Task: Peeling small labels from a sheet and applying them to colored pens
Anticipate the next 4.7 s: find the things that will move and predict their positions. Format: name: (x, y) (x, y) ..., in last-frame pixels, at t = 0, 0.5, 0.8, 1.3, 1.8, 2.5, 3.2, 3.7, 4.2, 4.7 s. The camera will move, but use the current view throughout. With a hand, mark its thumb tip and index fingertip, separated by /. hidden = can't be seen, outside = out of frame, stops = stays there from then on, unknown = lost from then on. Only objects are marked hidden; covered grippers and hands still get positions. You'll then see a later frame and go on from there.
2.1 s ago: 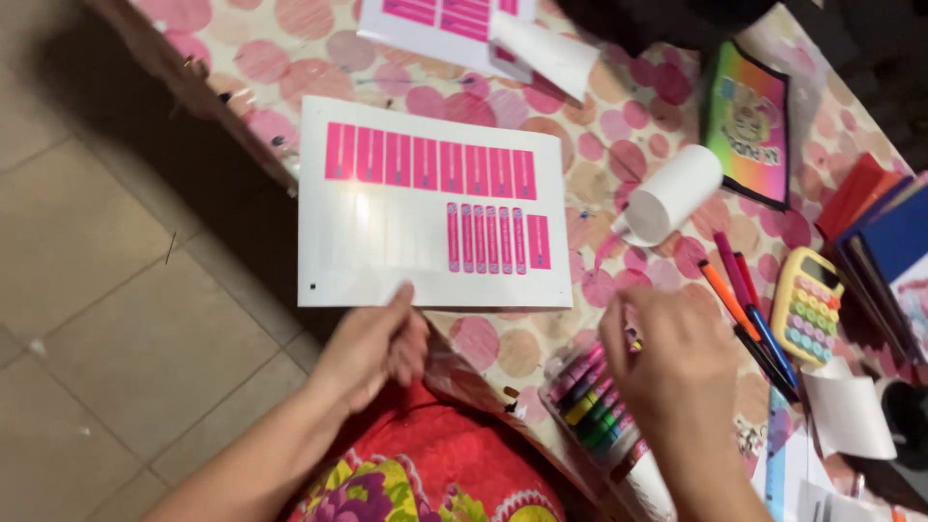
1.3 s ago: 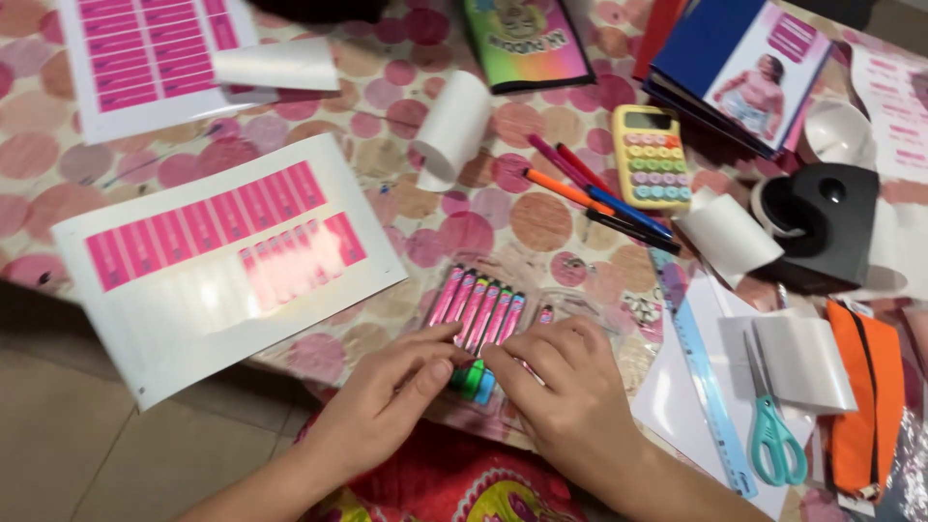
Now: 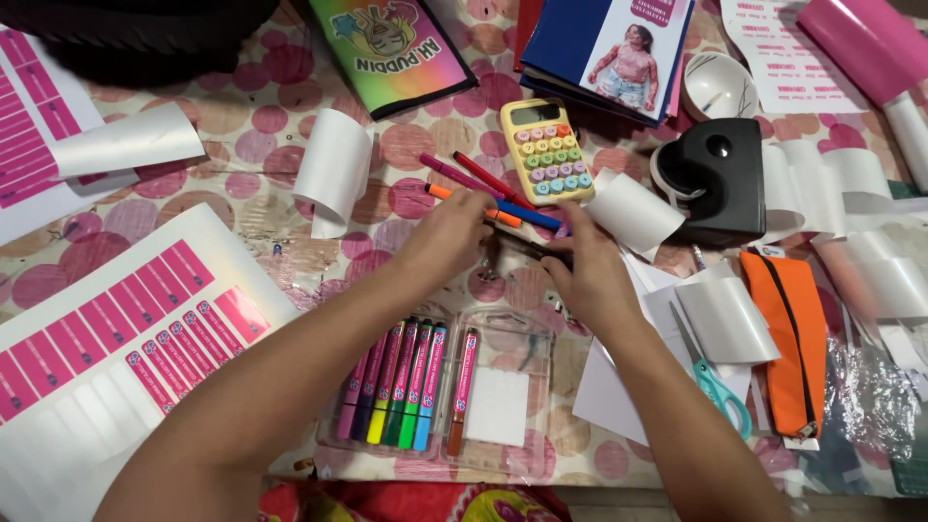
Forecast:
black felt-tip pen: (528, 246) (511, 256) (512, 273) (515, 295) (511, 303) (469, 306) (398, 265) (400, 260) (397, 273) (393, 269)
narrow pink name label: (567, 207) (589, 199) (568, 195) (555, 229) (579, 236) (582, 257) (517, 280) (432, 236) (410, 252) (406, 246)
left hand: (489, 236)/(490, 211) (523, 280)/(524, 272) (523, 303)/(524, 294) (517, 329)/(516, 329) (520, 336)/(514, 341) (454, 320)/(466, 322) (386, 268)/(389, 254) (367, 274)/(366, 258) (363, 277)/(365, 281) (358, 275)/(361, 278)
right hand: (546, 266)/(560, 199) (520, 287)/(620, 209) (528, 280)/(593, 202) (561, 264)/(578, 227) (530, 282)/(592, 220) (590, 282)/(591, 267) (486, 281)/(482, 270) (415, 242)/(415, 232) (393, 257)/(397, 252) (389, 250)/(394, 248)

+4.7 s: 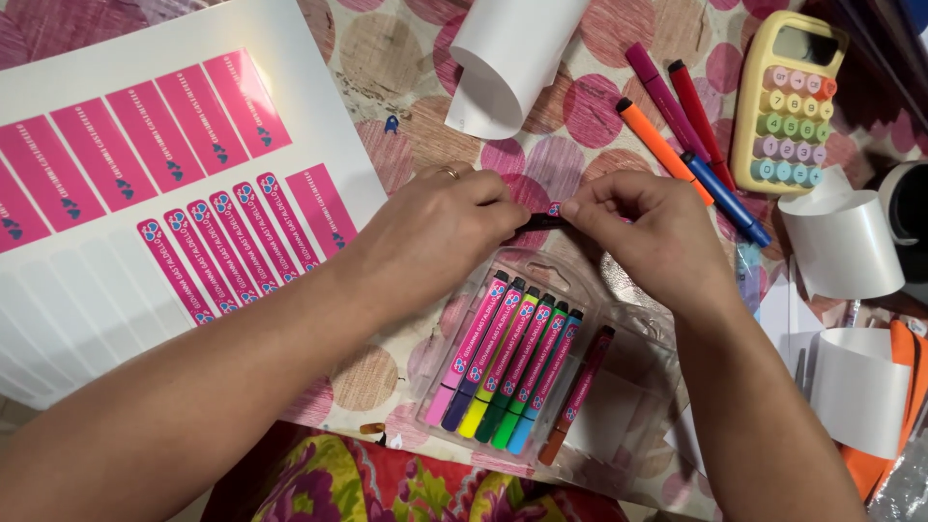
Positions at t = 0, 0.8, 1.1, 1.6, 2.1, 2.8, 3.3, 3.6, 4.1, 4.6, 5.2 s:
black felt-tip pen: (538, 222) (525, 222) (525, 221) (526, 221) (527, 223) (548, 225) (558, 220) stops
left hand: (515, 234)/(511, 234) (516, 232)/(513, 223) (516, 232)/(513, 220) (517, 228)/(515, 223) (483, 251)/(527, 224) (469, 274)/(521, 235) (473, 282)/(522, 227) (471, 276)/(523, 228) (475, 263)/(523, 227) (474, 262)/(523, 226) (461, 289)/(521, 229)
right hand: (566, 209)/(568, 206) (548, 217)/(558, 231) (547, 215)/(559, 232) (548, 216)/(558, 229) (541, 217)/(567, 227) (647, 214)/(677, 201) (626, 220)/(648, 202) (621, 217)/(654, 209) (619, 213)/(654, 213) (616, 214)/(656, 214) (631, 212)/(626, 193)

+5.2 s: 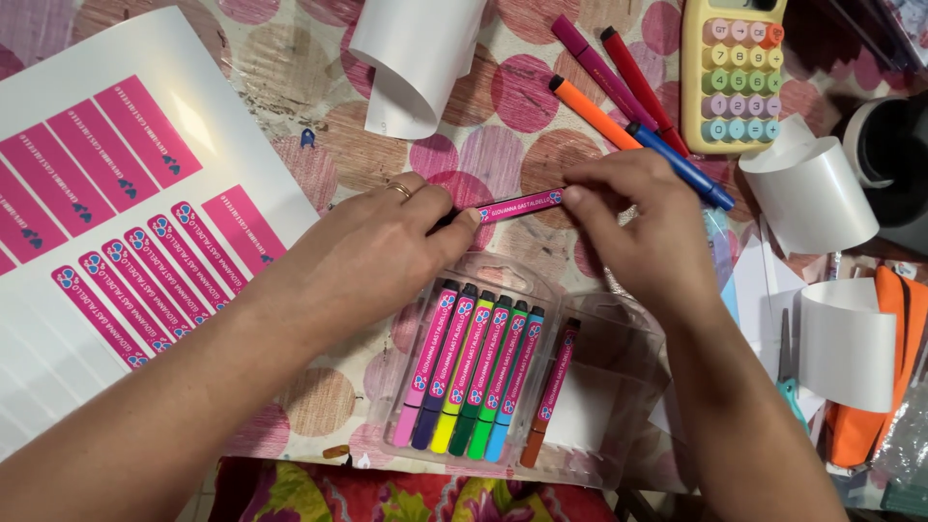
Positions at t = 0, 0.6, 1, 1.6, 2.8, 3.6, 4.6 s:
narrow pink name label: (521, 206) (521, 212) (519, 206) (519, 208) (487, 212) (492, 211) (524, 212)
left hand: (408, 295)/(460, 225) (414, 292)/(459, 224) (422, 262)/(463, 217) (425, 259)/(462, 222) (417, 262)/(460, 223) (427, 250)/(447, 231) (451, 230)/(456, 213)
right hand: (571, 192)/(566, 172) (569, 202)/(574, 213) (563, 195)/(570, 204) (563, 196)/(566, 204) (501, 214)/(491, 204) (506, 219)/(498, 204) (568, 205)/(563, 186)

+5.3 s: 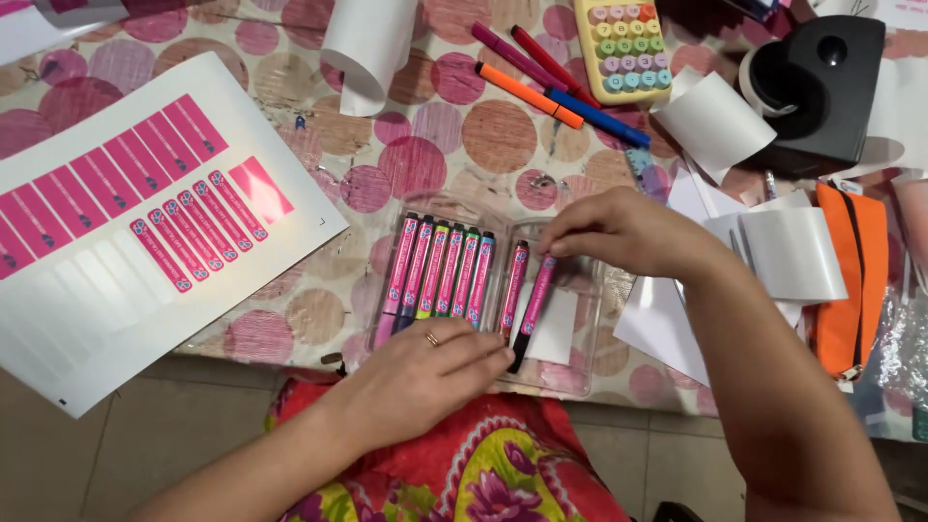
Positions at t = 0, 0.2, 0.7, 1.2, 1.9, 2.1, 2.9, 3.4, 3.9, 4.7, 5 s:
white sheet of pink labels, partly used: (130, 228) (130, 228) (130, 228) (130, 228) (130, 228) (130, 228) (130, 228) (130, 228) (130, 228) (167, 230) (164, 276)
orange felt-tip pen: (529, 94) (529, 94) (529, 94) (520, 96) (477, 158) (506, 197) (547, 246) (473, 161) (446, 165) stops
narrow pink name label: (160, 255) (160, 255) (160, 255) (160, 255) (160, 255) (160, 255) (160, 255) (160, 255) (160, 255) (160, 255) (180, 315)
left hand: (495, 384)/(508, 356) (502, 392)/(520, 368) (505, 380)/(516, 365) (488, 335)/(498, 302) (526, 202)/(530, 170) (534, 241)/(535, 216) (555, 287)/(549, 254) (454, 213)/(455, 184) (433, 187)/(428, 163) (160, 350)/(174, 348) (203, 382)/(209, 380)
right hand: (554, 249)/(539, 252) (545, 248)/(528, 251) (541, 247)/(540, 243) (557, 132)/(570, 121) (519, 231)/(519, 224) (527, 265)/(537, 250) (590, 215)/(656, 247) (675, 239)/(734, 216) (640, 206)/(665, 179) (205, 309)/(171, 296) (183, 358)/(168, 349)

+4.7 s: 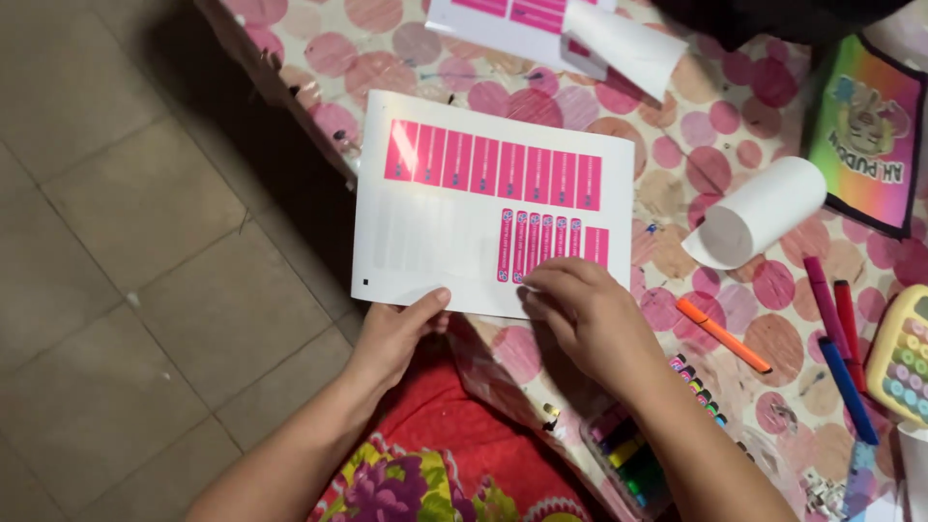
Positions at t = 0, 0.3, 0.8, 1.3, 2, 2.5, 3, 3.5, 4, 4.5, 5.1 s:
white sheet of pink labels, partly used: (493, 207) (480, 242) (483, 247) (491, 267) (503, 251) (487, 199) (477, 194) stops
orange felt-tip pen: (724, 335) (724, 335) (724, 335) (724, 335) (724, 335) (724, 335) (724, 335) (724, 335) (741, 328) (724, 314) (726, 310)
narrow pink name label: (505, 245) (489, 285) (508, 291) (520, 308) (525, 291) (663, 223) (659, 368) (731, 426) (807, 369) (768, 329) (758, 325)
left hand: (449, 292)/(444, 292) (478, 347)/(476, 346) (483, 353)/(488, 318) (489, 364)/(498, 332) (488, 359)/(496, 329) (489, 286)/(488, 310) (621, 411)/(644, 390) (742, 419)/(735, 418) (716, 308)/(710, 309) (710, 306)/(719, 300) (726, 301)/(722, 308)
right hand: (535, 307)/(523, 280) (494, 325)/(488, 311) (507, 345)/(505, 330) (522, 371)/(517, 349) (541, 328)/(533, 319) (679, 296)/(680, 283) (618, 422)/(649, 396) (756, 448)/(754, 421) (788, 352)/(786, 346) (758, 317)/(756, 312) (746, 315)/(745, 316)

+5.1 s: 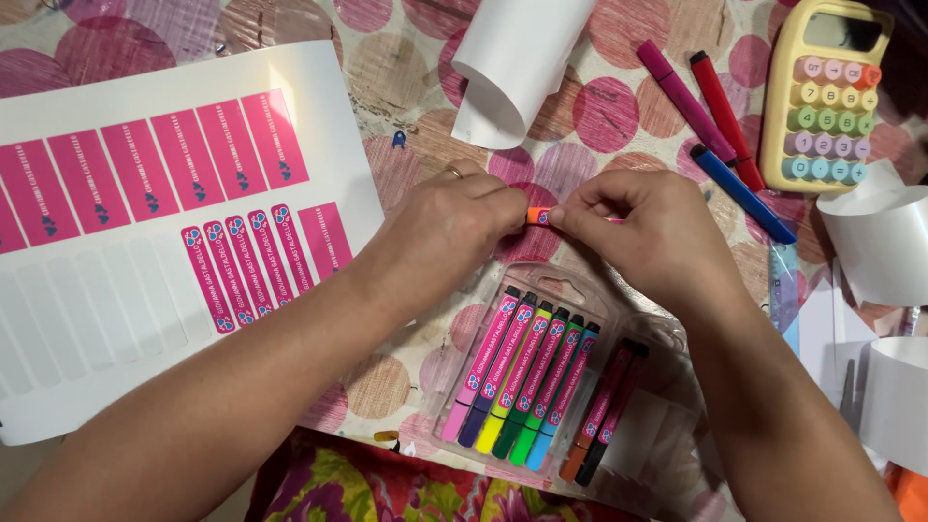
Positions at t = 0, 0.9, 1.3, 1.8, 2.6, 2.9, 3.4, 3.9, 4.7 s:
orange felt-tip pen: (539, 216) (540, 215) (540, 215) (537, 214) (558, 216) stops
left hand: (522, 217)/(523, 227) (516, 214)/(523, 232) (518, 212)/(528, 226) (511, 243)/(517, 227) (508, 247)/(524, 224) (512, 250)/(524, 230) (503, 242)/(516, 228) stops
right hand: (558, 218)/(563, 214) (557, 218)/(566, 216) (556, 216)/(564, 217) (549, 213)/(568, 222) (628, 221)/(635, 219) (634, 217)/(654, 202) (633, 215)/(662, 207) (635, 217)/(661, 208) (679, 207)/(677, 209)

